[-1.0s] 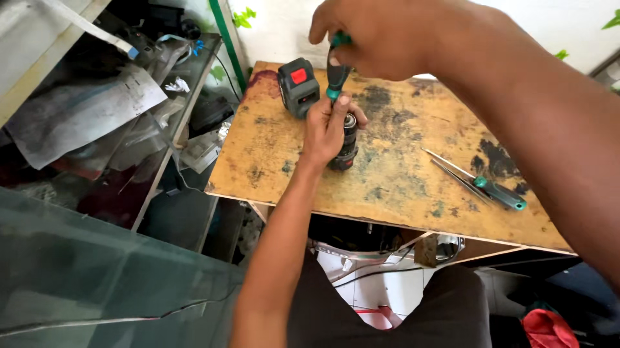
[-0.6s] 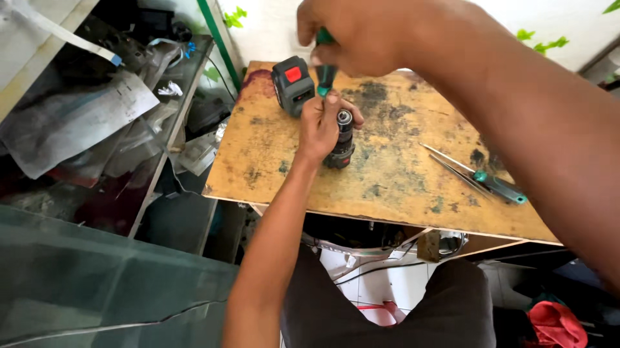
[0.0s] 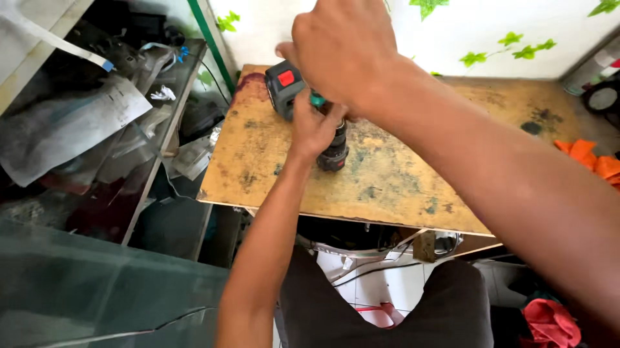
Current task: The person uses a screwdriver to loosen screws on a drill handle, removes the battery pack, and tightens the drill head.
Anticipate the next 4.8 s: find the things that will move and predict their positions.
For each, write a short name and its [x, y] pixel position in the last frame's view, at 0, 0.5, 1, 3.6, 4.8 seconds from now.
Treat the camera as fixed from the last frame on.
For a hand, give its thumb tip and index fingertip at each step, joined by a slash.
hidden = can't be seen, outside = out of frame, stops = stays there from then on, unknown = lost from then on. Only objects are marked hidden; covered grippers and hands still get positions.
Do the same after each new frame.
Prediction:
black cordless drill with battery pack: [333, 151] [331, 148] [333, 146] [323, 144] [321, 148]
green and black screwdriver: [318, 99] [313, 94] [325, 75] hidden [337, 97]
left hand: [348, 97]/[345, 94] [330, 90]/[347, 106] [327, 95]/[342, 111] [339, 164]/[312, 120] [340, 165]/[310, 121]
right hand: [282, 49]/[337, 64] [302, 42]/[316, 44] [306, 71]/[312, 47] unknown

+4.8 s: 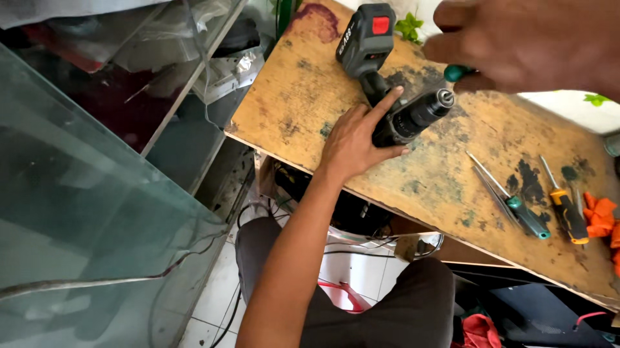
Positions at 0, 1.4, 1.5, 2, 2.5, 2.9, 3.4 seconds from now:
black cordless drill with battery pack: [395, 124] [396, 121] [396, 123] [397, 122] [399, 120] [406, 116] outside
green and black screwdriver: [454, 72] [451, 75] [431, 85] [447, 77] [562, 35] [474, 155] [461, 158]
left hand: [407, 148]/[398, 88] [407, 148]/[398, 87] [407, 149]/[399, 88] [408, 149]/[399, 87] [406, 149]/[402, 87] [421, 144]/[402, 82] outside
right hand: [463, 90]/[451, 43] [445, 94]/[465, 61] [463, 83]/[461, 59] [451, 88]/[459, 58] [517, 79]/[559, 69] [469, 164]/[484, 148] [453, 166]/[464, 154]

